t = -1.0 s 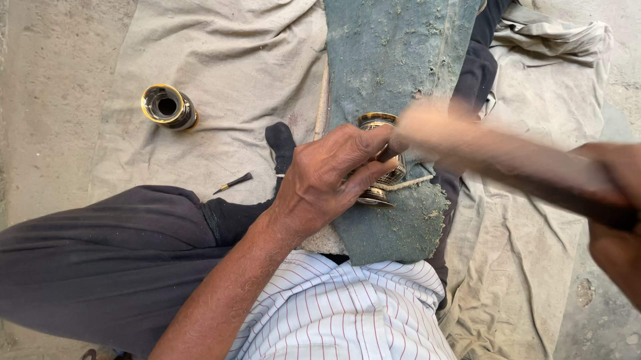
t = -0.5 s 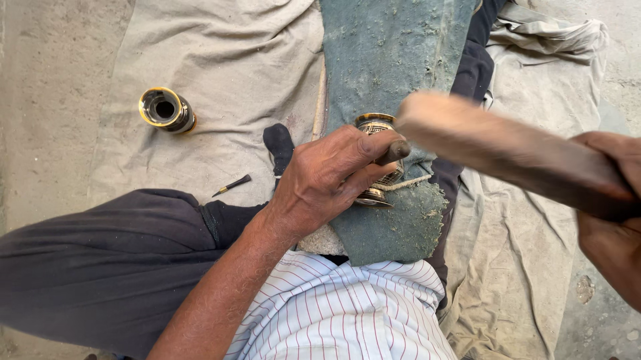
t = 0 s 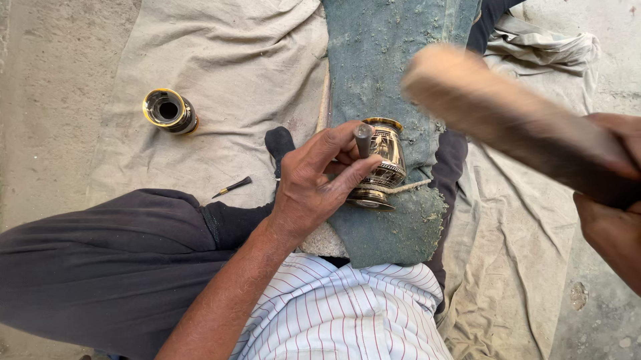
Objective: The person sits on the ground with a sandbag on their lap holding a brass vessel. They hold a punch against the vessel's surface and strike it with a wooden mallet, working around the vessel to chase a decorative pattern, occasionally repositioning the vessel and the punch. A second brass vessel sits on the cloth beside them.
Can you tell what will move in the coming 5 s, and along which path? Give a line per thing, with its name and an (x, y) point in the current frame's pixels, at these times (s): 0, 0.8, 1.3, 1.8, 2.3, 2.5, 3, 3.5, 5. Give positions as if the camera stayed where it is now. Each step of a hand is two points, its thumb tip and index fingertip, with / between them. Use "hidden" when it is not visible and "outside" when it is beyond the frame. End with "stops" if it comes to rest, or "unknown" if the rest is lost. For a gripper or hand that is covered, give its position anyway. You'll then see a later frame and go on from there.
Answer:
wooden mallet stick: (531, 130) (515, 116) (494, 164) (436, 161) (519, 177) (536, 202) (507, 228) (471, 224) (473, 207)
dark metal punch: (364, 146) (368, 155) (364, 160) (365, 90) (411, 175) (409, 172) (416, 180) (418, 182) (402, 169)
engraved brass vessel: (380, 163) (380, 163) (380, 163) (377, 166) (384, 139) stops
left hand: (374, 167)/(367, 127) (377, 171)/(373, 131) (374, 174)/(371, 145) (379, 101)/(368, 66) (399, 196)/(410, 166) (404, 186)/(414, 163) (396, 186)/(420, 163) (398, 186)/(421, 167) (394, 182)/(413, 150)
right hand: (572, 173)/(569, 139) (566, 166)/(559, 138) (572, 196)/(560, 160) (402, 223)/(401, 186) (474, 246)/(493, 206) (468, 277)/(485, 248) (476, 275)/(493, 263) (473, 264)/(495, 258) (493, 256)/(512, 238)

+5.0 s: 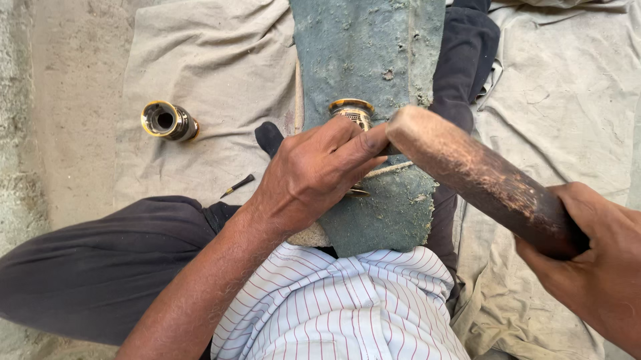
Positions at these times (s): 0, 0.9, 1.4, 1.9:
wooden mallet stick: (488, 182) (499, 162) (530, 152) (502, 172)
dark metal punch: (387, 149) (367, 133) (379, 137) (380, 145)
left hand: (383, 164)/(394, 127) (374, 149)/(372, 111) (378, 155)/(383, 115) (379, 158)/(388, 124)
right hand: (514, 235)/(535, 213) (518, 222)/(542, 202) (536, 215)/(560, 192) (554, 225)/(560, 206)

